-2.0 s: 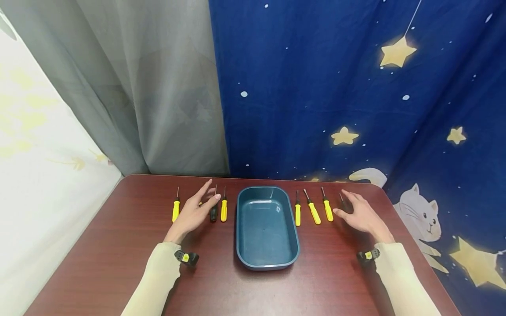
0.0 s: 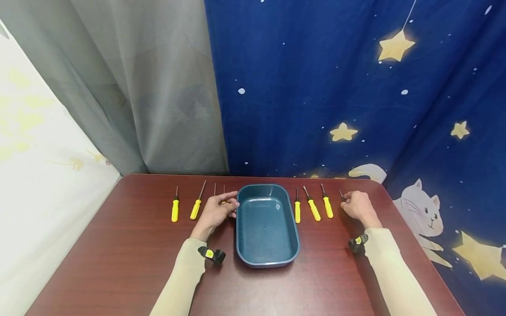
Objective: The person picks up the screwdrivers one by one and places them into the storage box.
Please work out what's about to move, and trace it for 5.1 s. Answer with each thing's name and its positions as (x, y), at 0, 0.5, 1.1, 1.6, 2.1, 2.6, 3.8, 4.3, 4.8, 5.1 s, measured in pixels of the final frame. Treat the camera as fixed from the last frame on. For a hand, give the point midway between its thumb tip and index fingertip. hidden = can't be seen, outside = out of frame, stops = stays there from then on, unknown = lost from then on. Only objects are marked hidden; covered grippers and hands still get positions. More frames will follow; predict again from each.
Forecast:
black-handled screwdriver: (345, 200) (343, 199) (340, 199) (330, 195) (319, 193) (309, 194) (287, 194) (276, 196) (266, 198) (262, 201)
right hand: (341, 202) (341, 202) (336, 200) (328, 196) (316, 195) (307, 197) (283, 196) (272, 197) (261, 200) (258, 203)

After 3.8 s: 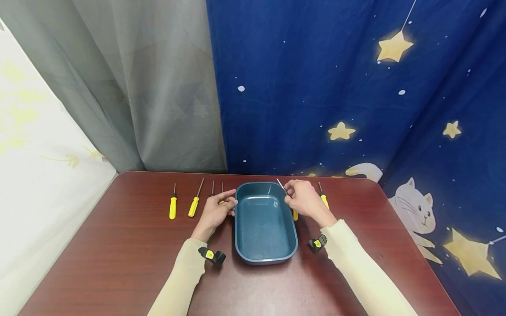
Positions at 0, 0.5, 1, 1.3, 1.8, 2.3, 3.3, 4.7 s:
black-handled screwdriver: (286, 192) (276, 194) (265, 196) (261, 199) (254, 201) (250, 205) (244, 218) (244, 220)
right hand: (282, 194) (270, 195) (260, 198) (256, 201) (249, 205) (245, 211) (237, 219) (238, 214)

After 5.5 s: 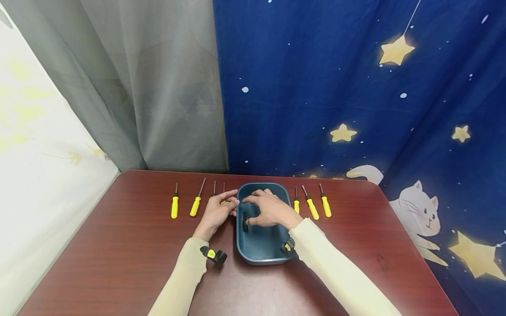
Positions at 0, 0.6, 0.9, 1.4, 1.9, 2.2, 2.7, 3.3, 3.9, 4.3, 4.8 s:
right hand: (240, 213) (246, 206) (251, 199) (263, 191) (280, 184) (289, 183) (303, 182) (317, 187) (319, 198) stops

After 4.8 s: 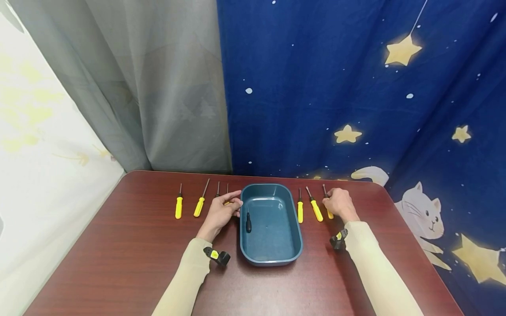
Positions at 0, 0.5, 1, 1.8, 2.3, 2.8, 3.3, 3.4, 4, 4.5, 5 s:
yellow-handled screwdriver: (328, 203) (327, 201) (320, 198) (306, 198) (295, 198) (284, 201) (275, 206) (274, 207) (270, 211) (263, 214) (259, 216)
right hand: (323, 200) (322, 197) (316, 193) (301, 191) (289, 192) (278, 196) (269, 201) (268, 202) (262, 206) (256, 209) (252, 213)

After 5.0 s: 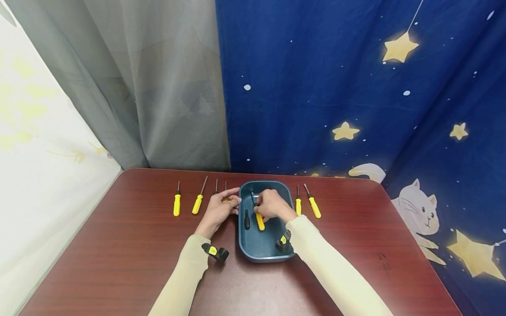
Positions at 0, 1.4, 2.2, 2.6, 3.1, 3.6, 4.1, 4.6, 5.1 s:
right hand: (251, 210) (246, 211) (245, 207) (245, 208) (243, 208) (250, 201) (265, 190) (285, 185) (298, 187)

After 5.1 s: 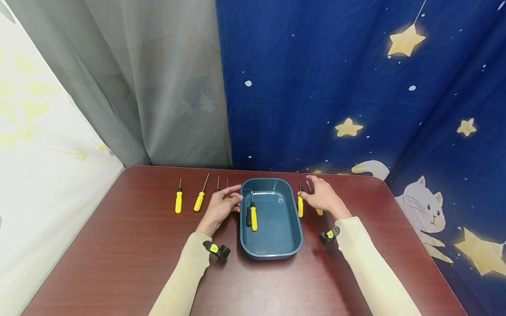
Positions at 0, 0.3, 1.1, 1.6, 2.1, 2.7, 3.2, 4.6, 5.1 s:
yellow-handled screwdriver: (319, 212) (319, 212) (314, 201) (315, 199) (313, 196) (304, 188) (298, 189) (280, 191) (273, 195)
right hand: (300, 185) (305, 191) (310, 196) (310, 195) (308, 193) (301, 188) (295, 187) (280, 188) (271, 194)

